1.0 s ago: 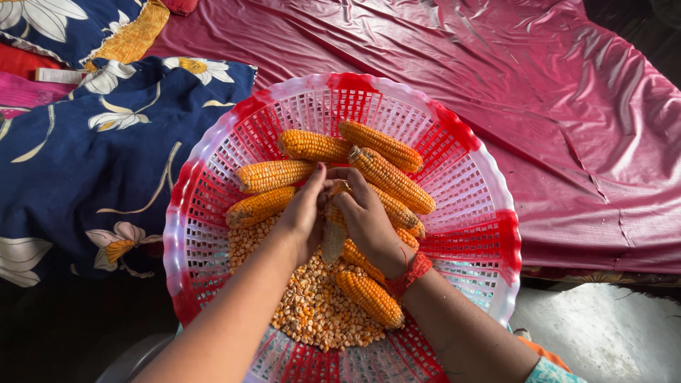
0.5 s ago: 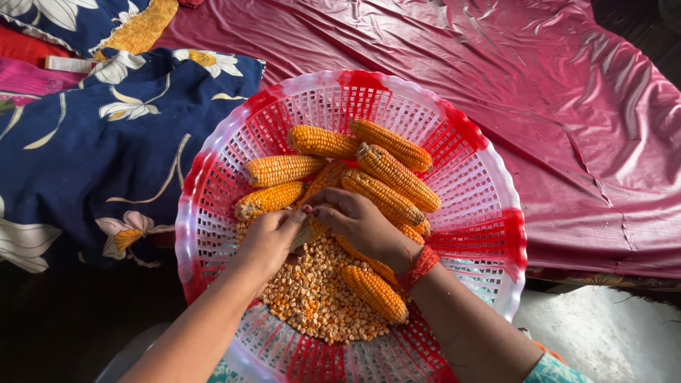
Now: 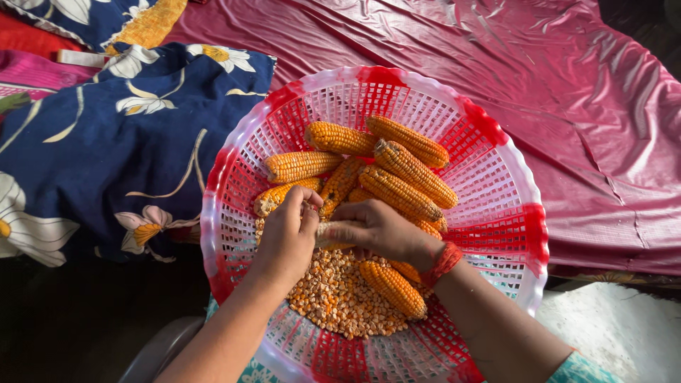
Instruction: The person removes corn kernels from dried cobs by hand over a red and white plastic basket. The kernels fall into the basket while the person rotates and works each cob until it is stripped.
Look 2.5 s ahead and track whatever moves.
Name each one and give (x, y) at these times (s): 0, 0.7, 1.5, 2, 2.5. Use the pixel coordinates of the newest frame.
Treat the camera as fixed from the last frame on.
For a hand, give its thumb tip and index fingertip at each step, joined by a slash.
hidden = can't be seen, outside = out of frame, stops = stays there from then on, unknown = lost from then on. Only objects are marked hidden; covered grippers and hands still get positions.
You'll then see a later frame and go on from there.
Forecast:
partly shelled corn cob: (334, 234) (331, 219) (332, 213) (336, 223) (332, 226)
left hand: (314, 207)/(315, 204) (321, 195)/(320, 194) (313, 195)/(324, 204) (318, 200)/(327, 207) (317, 201)/(327, 209)
right hand: (330, 234)/(330, 238) (340, 201)/(337, 225) (329, 217)/(326, 222) (339, 204)/(334, 224) (335, 209)/(334, 222)

